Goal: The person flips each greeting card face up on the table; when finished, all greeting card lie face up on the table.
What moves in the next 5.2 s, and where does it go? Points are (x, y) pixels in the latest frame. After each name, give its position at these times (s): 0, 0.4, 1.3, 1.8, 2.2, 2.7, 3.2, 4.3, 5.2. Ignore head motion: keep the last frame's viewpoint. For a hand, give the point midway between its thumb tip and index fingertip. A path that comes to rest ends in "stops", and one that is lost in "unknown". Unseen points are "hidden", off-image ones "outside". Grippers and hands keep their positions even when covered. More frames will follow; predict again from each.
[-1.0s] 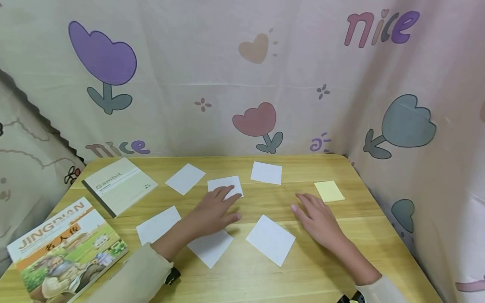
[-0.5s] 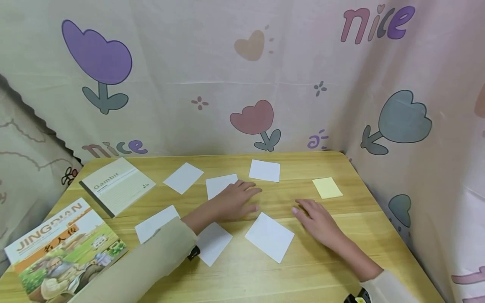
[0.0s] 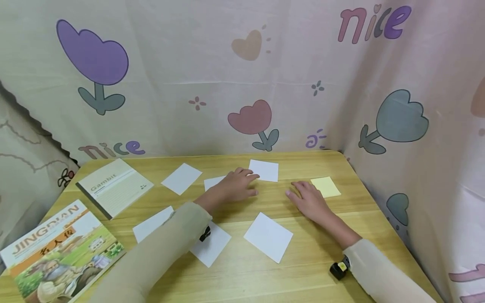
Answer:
greeting card with plum blossoms: (264, 171) (264, 171) (262, 171) (263, 171) (264, 171) (265, 170) (262, 170) (245, 193) (254, 204)
left hand: (254, 185) (249, 171) (248, 163) (250, 163) (249, 162) (249, 160) (245, 157) (234, 181) (248, 194)
right hand: (285, 188) (277, 174) (271, 166) (272, 167) (273, 167) (275, 165) (274, 164) (259, 184) (253, 187)

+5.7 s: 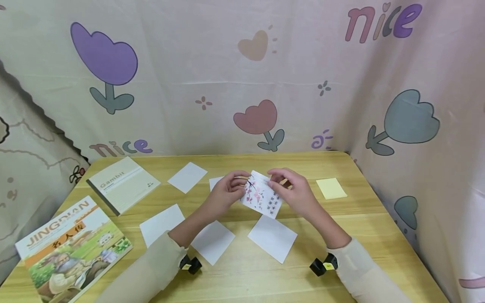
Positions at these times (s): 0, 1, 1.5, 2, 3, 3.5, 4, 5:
greeting card with plum blossoms: (262, 194) (263, 219) (251, 180) (254, 169) (270, 180) (278, 180) stops
left hand: (242, 184) (250, 197) (229, 170) (229, 171) (254, 167) (260, 171) (261, 172) (264, 212)
right hand: (264, 181) (259, 197) (263, 185) (271, 173) (280, 169) (286, 170) (286, 171) (289, 227)

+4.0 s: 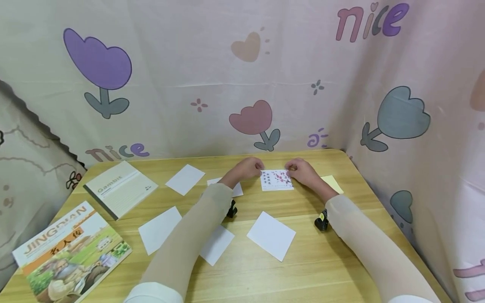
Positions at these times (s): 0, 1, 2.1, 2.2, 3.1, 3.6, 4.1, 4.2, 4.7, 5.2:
greeting card with red calligraphy: (271, 236) (271, 236) (274, 238) (274, 238) (275, 239) (275, 233) (273, 215) (272, 212) (249, 206) (248, 199)
left hand: (258, 172) (262, 212) (257, 221) (256, 221) (257, 224) (258, 218) (254, 201) (251, 198) (233, 187) (239, 187)
right hand: (283, 170) (287, 225) (289, 233) (289, 231) (290, 233) (291, 228) (289, 207) (287, 202) (265, 195) (260, 197)

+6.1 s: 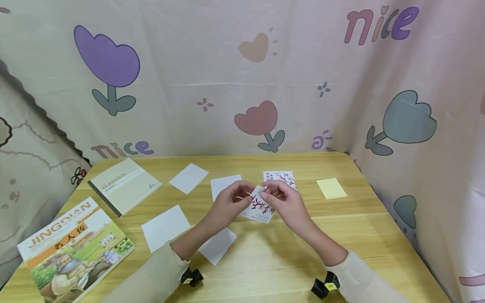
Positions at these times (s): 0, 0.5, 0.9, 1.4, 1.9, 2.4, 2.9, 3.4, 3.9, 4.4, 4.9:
greeting card with red calligraphy: (258, 205) (250, 192) (258, 182) (257, 195) (254, 219) (266, 198) (270, 204) (282, 212) stops
left hand: (249, 195) (230, 176) (232, 179) (235, 184) (245, 194) (244, 195) (249, 200) (263, 205) (269, 205) (270, 203) (253, 194)
right hand: (258, 192) (268, 186) (276, 181) (269, 182) (257, 200) (273, 184) (276, 185) (291, 199) (296, 201) (295, 201) (292, 192)

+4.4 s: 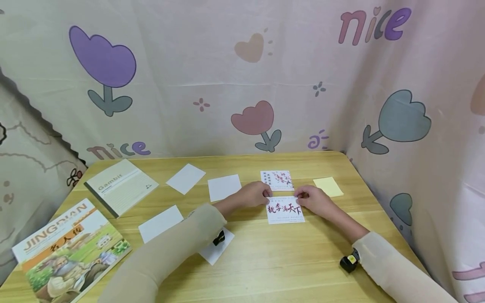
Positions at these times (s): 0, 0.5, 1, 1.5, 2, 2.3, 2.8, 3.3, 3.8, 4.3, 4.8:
left hand: (267, 202) (250, 193) (216, 180) (206, 178) (202, 183) (203, 184) (205, 184) (205, 183) (205, 184) (205, 178) (211, 168)
right hand: (292, 200) (289, 191) (260, 179) (232, 177) (227, 178) (228, 180) (229, 180) (230, 181) (231, 181) (231, 177) (241, 170)

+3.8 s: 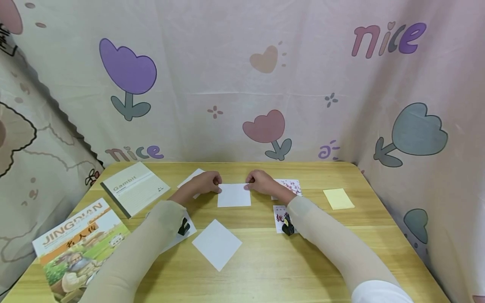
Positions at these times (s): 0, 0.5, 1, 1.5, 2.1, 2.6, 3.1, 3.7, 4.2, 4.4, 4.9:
greeting card with pink carnations: (234, 195) (233, 192) (240, 185) (244, 189) (244, 193) (251, 188) (250, 194) (246, 212) (254, 190) (253, 185) (252, 202)
left hand: (215, 189) (216, 183) (222, 173) (225, 172) (227, 175) (251, 191) (238, 181) (242, 190) (236, 179) (234, 178) (240, 188)
right hand: (241, 187) (241, 182) (251, 176) (260, 182) (259, 184) (255, 184) (254, 183) (252, 186) (266, 174) (268, 172) (255, 183)

